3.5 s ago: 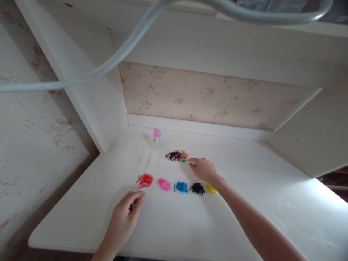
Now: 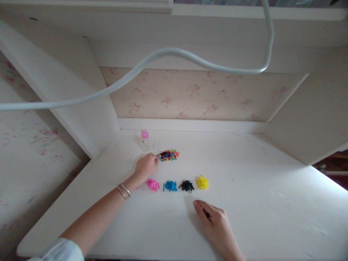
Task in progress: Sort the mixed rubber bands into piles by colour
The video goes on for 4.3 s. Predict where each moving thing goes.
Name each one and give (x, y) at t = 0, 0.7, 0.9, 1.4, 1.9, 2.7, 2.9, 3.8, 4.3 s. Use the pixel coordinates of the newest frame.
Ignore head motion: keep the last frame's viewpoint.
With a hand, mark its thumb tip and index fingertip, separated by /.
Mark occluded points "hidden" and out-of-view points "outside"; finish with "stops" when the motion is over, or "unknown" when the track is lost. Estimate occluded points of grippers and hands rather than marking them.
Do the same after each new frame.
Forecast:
blue rubber band: (158, 156) (165, 188) (166, 188) hidden hidden hidden hidden hidden hidden
black rubber band: hidden hidden hidden hidden hidden (156, 157) (162, 160) (189, 184) hidden
left hand: (158, 160)/(157, 160) (161, 190)/(162, 194) (161, 190)/(163, 195) (155, 195)/(157, 197) (140, 203)/(144, 201) (139, 204)/(144, 204) (140, 205)/(144, 204) (143, 206)/(147, 204) (145, 191)/(148, 190)
right hand: (197, 205)/(193, 207) (197, 205)/(191, 206) (197, 205)/(192, 206) (196, 205)/(191, 207) (172, 172)/(171, 175) (158, 159)/(159, 160) (165, 162)/(165, 163) (194, 187)/(192, 188) (211, 200)/(209, 199)

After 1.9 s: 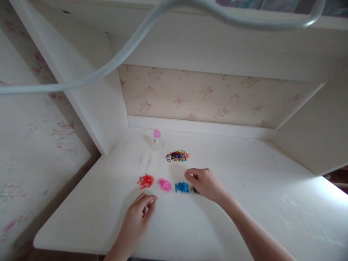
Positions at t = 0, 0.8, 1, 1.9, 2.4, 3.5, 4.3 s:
black rubber band: hidden (167, 156) (175, 160) (202, 186) hidden hidden hidden
blue rubber band: hidden hidden hidden hidden hidden (169, 155) (179, 187)
left hand: (155, 202)/(159, 200) (155, 203)/(159, 203) (155, 204)/(159, 203) (158, 205)/(161, 203) (161, 190)/(162, 189) (168, 156)/(167, 157) (176, 188)/(176, 193)
right hand: (188, 173)/(185, 176) (170, 158)/(169, 160) (178, 162)/(177, 163) (209, 189)/(205, 191) (226, 203)/(222, 202) (227, 205)/(221, 204) (225, 206)/(220, 205)

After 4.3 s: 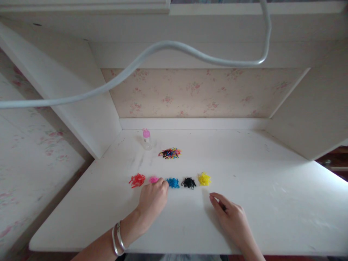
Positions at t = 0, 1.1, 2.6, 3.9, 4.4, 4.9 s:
pink rubber band: hidden hidden hidden (178, 154) (181, 154) (163, 166)
left hand: (165, 185)/(166, 190) (137, 197)/(140, 195) stops
right hand: (212, 198)/(210, 198) (187, 167)/(186, 169) (177, 153)/(178, 153) (180, 155)/(178, 152) (184, 154)/(183, 155) (167, 163)/(166, 167)

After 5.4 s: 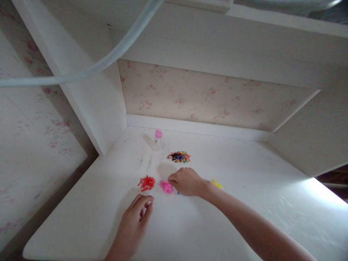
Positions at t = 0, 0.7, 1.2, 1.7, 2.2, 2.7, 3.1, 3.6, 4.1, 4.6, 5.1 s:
blue rubber band: hidden hidden hidden (178, 156) (177, 162) (183, 189) (182, 189) hidden hidden hidden hidden
left hand: (153, 204)/(155, 201) (158, 200)/(159, 197) (180, 160)/(178, 161) (179, 159)/(177, 156) (175, 163)/(174, 165) (182, 190)/(179, 195) (181, 192)/(180, 196) (172, 212)/(174, 210) (164, 208)/(164, 210) stops
right hand: (173, 180)/(175, 186) (220, 206)/(214, 206) (230, 214)/(223, 211) (233, 215)/(225, 213) (232, 214)/(223, 212) (230, 215)/(223, 213) (230, 215)/(223, 212) (227, 212)/(220, 209) (204, 173)/(200, 175) (191, 161)/(190, 161) (196, 162)/(195, 165)

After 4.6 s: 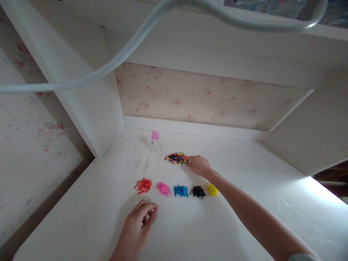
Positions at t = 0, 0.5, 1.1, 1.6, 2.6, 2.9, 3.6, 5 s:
yellow rubber band: (187, 162) (191, 163) (207, 174) (219, 187) hidden hidden hidden hidden
blue rubber band: hidden (188, 165) (193, 173) (193, 173) (194, 173) (193, 170) (179, 190) hidden
left hand: (158, 209)/(160, 211) (158, 211)/(160, 211) (159, 213)/(161, 213) (162, 215)/(163, 214) (194, 173)/(191, 170) (193, 171)/(190, 171) (178, 190)/(175, 193) (157, 209)/(158, 211)
right hand: (188, 162)/(187, 162) (193, 164)/(192, 166) (210, 172)/(207, 176) (223, 186)/(219, 189) (236, 201)/(229, 202) (236, 202)/(229, 202) (234, 203)/(228, 202) (199, 171)/(197, 173)

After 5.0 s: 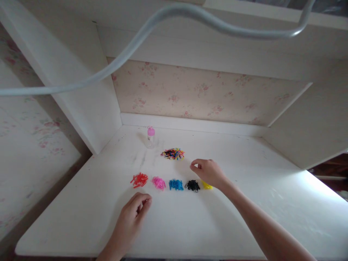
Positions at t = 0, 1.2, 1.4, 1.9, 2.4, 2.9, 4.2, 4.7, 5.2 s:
yellow rubber band: hidden hidden hidden hidden hidden (166, 155) (207, 179) (198, 178) (198, 178)
left hand: (151, 201)/(152, 203) (151, 203)/(154, 203) (151, 203)/(154, 202) (153, 204)/(155, 202) (164, 185)/(165, 187) (168, 159)/(167, 159) (211, 178)/(210, 181) (187, 164)/(188, 167) (149, 197)/(151, 195)
right hand: (193, 166)/(192, 167) (211, 175)/(208, 178) (214, 182)/(210, 182) (220, 186)/(217, 187) (225, 194)/(221, 194) (226, 196)/(221, 196) (227, 196)/(221, 196) (226, 195)/(221, 195) (210, 177)/(198, 177)

